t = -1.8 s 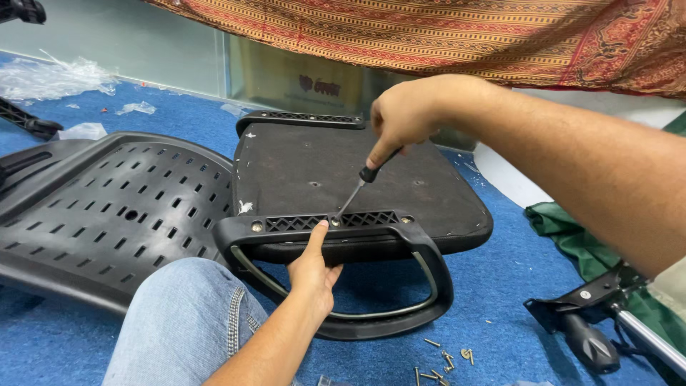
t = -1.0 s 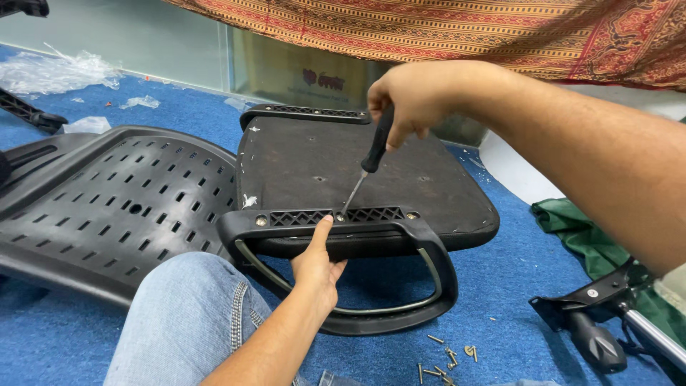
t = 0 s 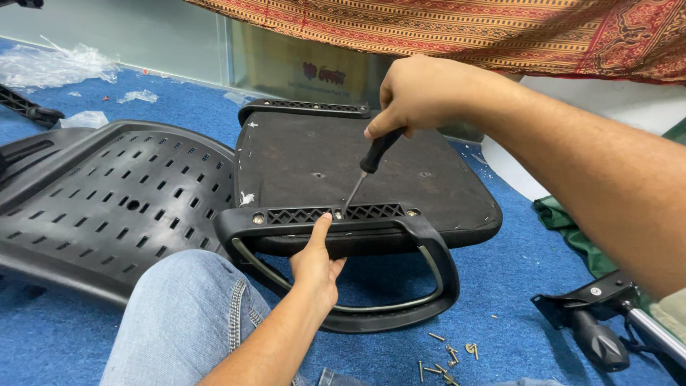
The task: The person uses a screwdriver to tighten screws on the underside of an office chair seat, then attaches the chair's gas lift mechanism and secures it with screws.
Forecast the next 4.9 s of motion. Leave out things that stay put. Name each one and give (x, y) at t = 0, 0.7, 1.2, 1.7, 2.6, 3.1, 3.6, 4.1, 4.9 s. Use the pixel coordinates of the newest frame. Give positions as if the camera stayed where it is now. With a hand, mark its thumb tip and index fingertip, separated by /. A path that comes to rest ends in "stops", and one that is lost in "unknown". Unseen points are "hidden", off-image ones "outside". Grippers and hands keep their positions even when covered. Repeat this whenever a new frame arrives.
black-handled screwdriver: (370, 164) (356, 157) (372, 165) (372, 161) (372, 161) (360, 161) (365, 161) (372, 156) (361, 160)
right hand: (373, 137)/(404, 130) (369, 142)/(361, 113) (386, 166)/(394, 126) (388, 153)/(376, 130) (394, 150)/(381, 129) (375, 151)/(362, 128) (373, 147)/(379, 138) (390, 148)/(376, 131) (369, 143)/(372, 139)

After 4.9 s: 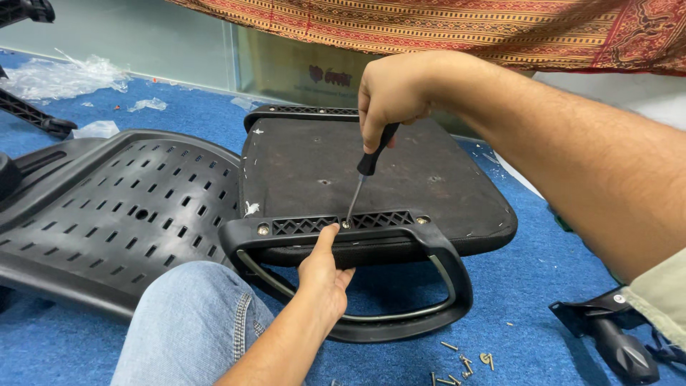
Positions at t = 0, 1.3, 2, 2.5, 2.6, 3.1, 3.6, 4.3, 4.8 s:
right hand: (375, 148)/(379, 144) (393, 162)/(387, 141) (384, 165)/(401, 142) (419, 161)/(391, 126) (415, 149)/(400, 135) (387, 168)/(383, 151) (381, 173)/(378, 148) (387, 147)/(369, 127) (385, 155)/(389, 136)

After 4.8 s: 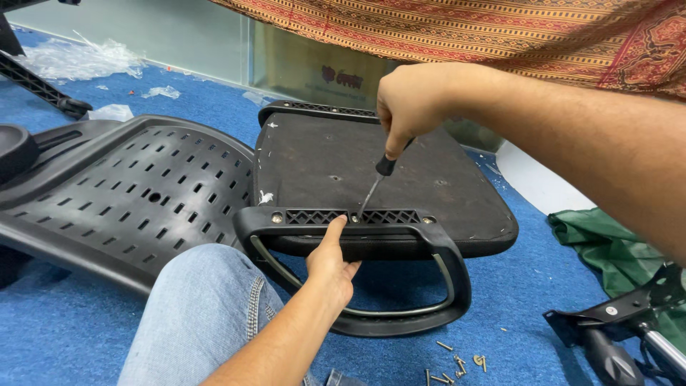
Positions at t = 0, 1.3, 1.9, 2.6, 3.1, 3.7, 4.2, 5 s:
right hand: (399, 155)/(404, 137) (414, 152)/(398, 134) (398, 161)/(389, 145) (404, 153)/(380, 130) (397, 159)/(394, 139) (407, 155)/(380, 133) (396, 155)/(401, 137) (413, 159)/(393, 137)

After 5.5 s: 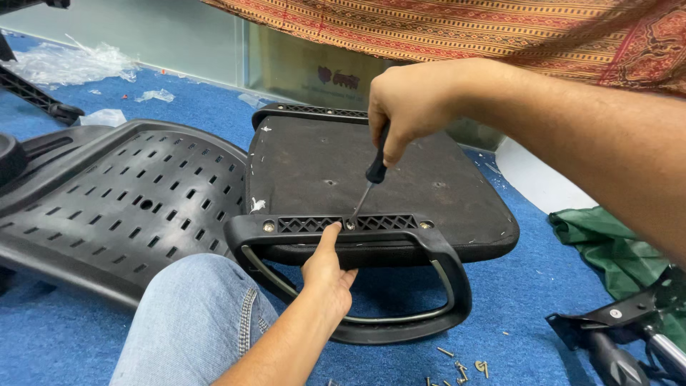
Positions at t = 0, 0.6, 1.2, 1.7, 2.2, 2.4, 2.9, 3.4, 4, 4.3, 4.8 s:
black-handled screwdriver: (376, 172) (388, 184) (487, 186) (486, 186) (482, 187) (472, 185) (467, 182) (469, 183) (409, 186) (398, 185) (380, 173)
left hand: (338, 225)/(341, 239) (337, 222)/(342, 236) (394, 221)/(390, 245) (399, 224)/(388, 239) (400, 224)/(390, 243) (398, 224)/(388, 240) (395, 224)/(383, 244) (375, 226)/(379, 248) (333, 226)/(338, 241) (334, 227)/(341, 241) (334, 228)/(343, 238)
right hand: (390, 167)/(384, 147) (402, 181)/(406, 164) (520, 186)/(501, 166) (519, 189)/(486, 170) (509, 185)/(477, 172) (502, 180)/(471, 171) (492, 176)/(469, 165) (494, 185)/(483, 165) (428, 181)/(426, 162) (415, 179)/(415, 160) (402, 159)/(382, 133)

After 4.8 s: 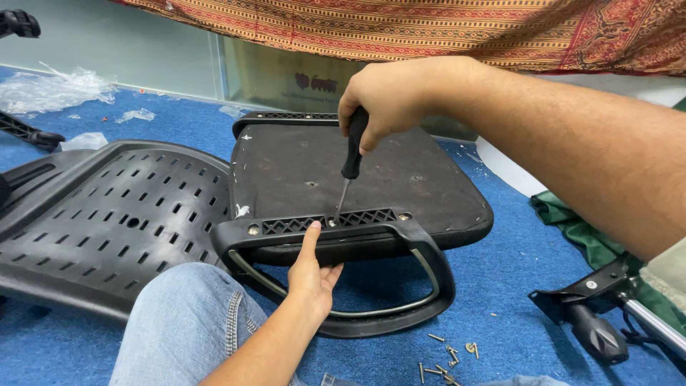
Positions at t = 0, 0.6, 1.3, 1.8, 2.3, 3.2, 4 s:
black-handled screwdriver: (350, 168) (348, 169) (342, 171) (340, 166) (347, 168) (322, 171) (262, 175)
left hand: (316, 225)/(327, 235) (316, 226)/(328, 235) (316, 227)/(327, 238) (297, 222)/(301, 236) (303, 225)/(309, 235) (224, 248)/(264, 237) (231, 238)/(269, 232)
right hand: (370, 154)/(350, 131) (365, 162)/(349, 139) (345, 159)/(356, 151) (362, 156)/(344, 138) (359, 161)/(354, 143) (338, 162)/(331, 141) (285, 164)/(264, 148)

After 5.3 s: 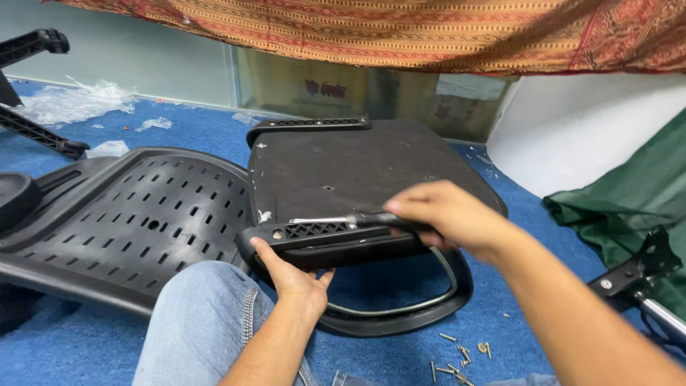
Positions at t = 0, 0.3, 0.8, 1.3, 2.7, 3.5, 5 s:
black-handled screwdriver: (362, 220) (399, 331) (412, 361) (432, 364) stops
black chair seat with armrests: (364, 195) (364, 192) (376, 194) (372, 196) (387, 196) (425, 198) (403, 212)
left hand: (250, 242)/(293, 239) (261, 241)/(296, 250) (308, 253)/(318, 272) (265, 197)/(263, 215) (303, 201)/(311, 223) (400, 234)/(408, 256) (345, 259)/(351, 265)
right hand: (397, 209)/(393, 227) (423, 340)/(411, 331) (438, 365)/(420, 345) (438, 304)/(457, 298) (399, 224)/(396, 230) (460, 250)/(470, 255) (530, 266)/(515, 263)

